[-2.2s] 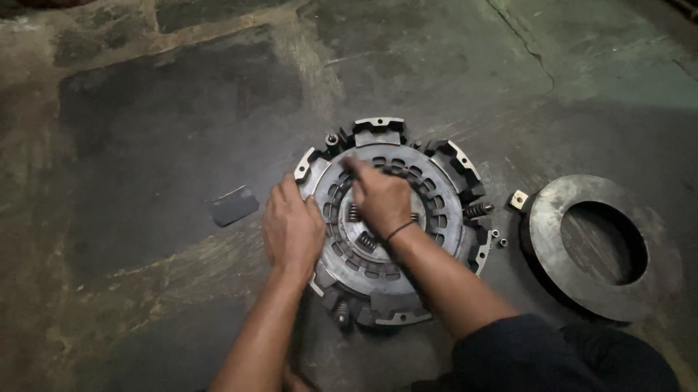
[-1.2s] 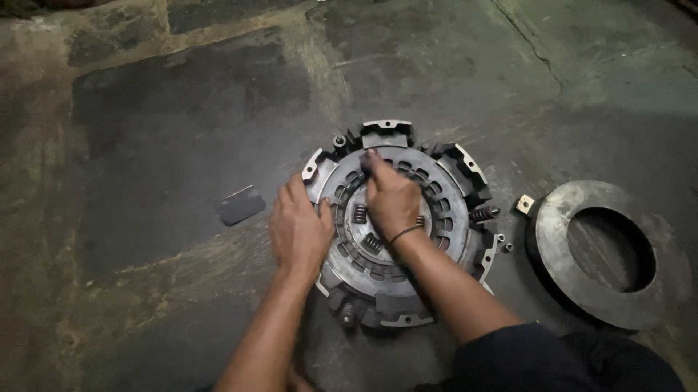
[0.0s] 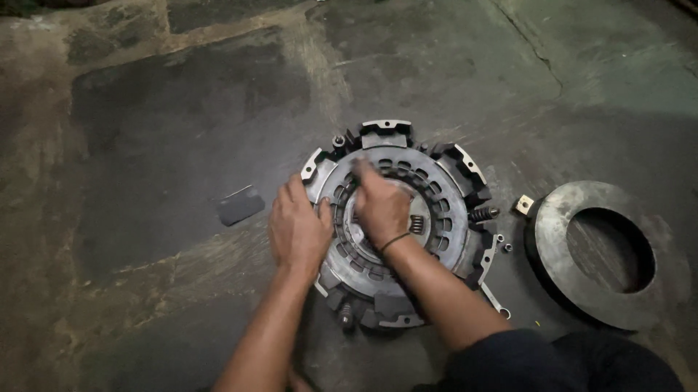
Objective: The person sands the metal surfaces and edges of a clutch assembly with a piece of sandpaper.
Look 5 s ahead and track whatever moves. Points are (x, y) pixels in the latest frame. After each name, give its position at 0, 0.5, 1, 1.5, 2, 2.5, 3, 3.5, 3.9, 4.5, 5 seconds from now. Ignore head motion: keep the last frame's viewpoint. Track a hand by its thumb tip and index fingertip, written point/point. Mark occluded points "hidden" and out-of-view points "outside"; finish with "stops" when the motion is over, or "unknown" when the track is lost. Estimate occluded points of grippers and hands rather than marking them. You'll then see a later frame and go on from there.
small folded dark sandpaper piece: (358, 167) (362, 161) (349, 173) (340, 181) (358, 170) (382, 161) (352, 170) (344, 177) (386, 157) (415, 152) (411, 159)
left hand: (326, 200)/(295, 177) (324, 203)/(293, 178) (321, 202)/(291, 179) (317, 193)/(295, 178) (315, 191)/(294, 178) (314, 193)/(291, 179) (314, 189)/(290, 174) (317, 188)/(296, 175) (315, 190)/(293, 176) (316, 190)/(292, 176) (311, 199)/(291, 176)
right hand: (359, 184)/(351, 167) (361, 184)/(353, 162) (360, 186)/(348, 172) (354, 192)/(344, 171) (366, 182)/(359, 158) (378, 179)/(368, 161) (365, 186)/(353, 169) (363, 193)/(348, 169) (380, 177)/(376, 159) (388, 197)/(405, 154) (398, 204)/(404, 156)

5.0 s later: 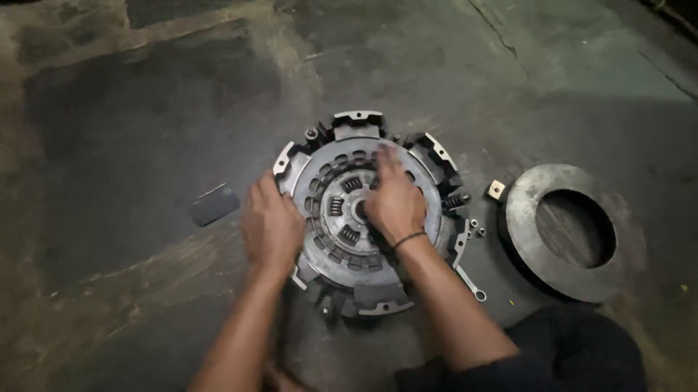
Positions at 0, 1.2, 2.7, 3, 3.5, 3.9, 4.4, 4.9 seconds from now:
small folded dark sandpaper piece: (386, 149) (387, 158) (352, 156) (384, 151) (357, 159) (359, 155) (363, 160) (341, 160)
right hand: (376, 194)/(379, 147) (376, 201)/(383, 153) (365, 192)/(370, 145) (364, 195)/(378, 148) (358, 195)/(367, 153) (349, 196)/(368, 146) (364, 193)/(372, 150) (356, 196)/(350, 152)

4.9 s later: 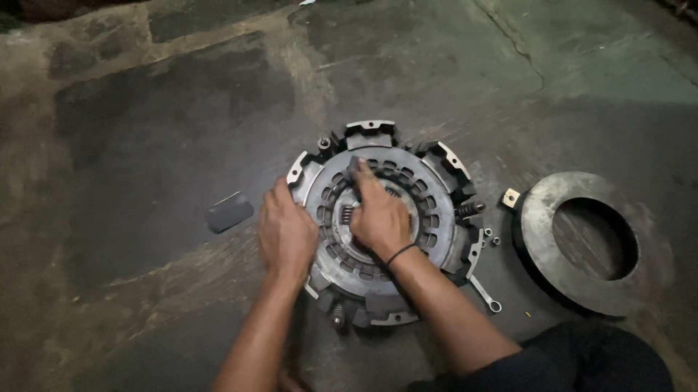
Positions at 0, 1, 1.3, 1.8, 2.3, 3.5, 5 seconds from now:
small folded dark sandpaper piece: (354, 167) (368, 159) (365, 159) (345, 173) (323, 189) (360, 274) (397, 273)
left hand: (298, 205)/(281, 177) (301, 205)/(283, 178) (300, 202)/(285, 178) (299, 200)/(284, 176) (299, 195)/(285, 175) (304, 194)/(284, 182) (373, 216)/(332, 175)
right hand: (369, 203)/(363, 158) (371, 203)/(364, 161) (369, 197)/(357, 159) (362, 208)/(339, 175) (351, 222)/(328, 189) (373, 289)/(366, 274) (409, 265)/(401, 253)

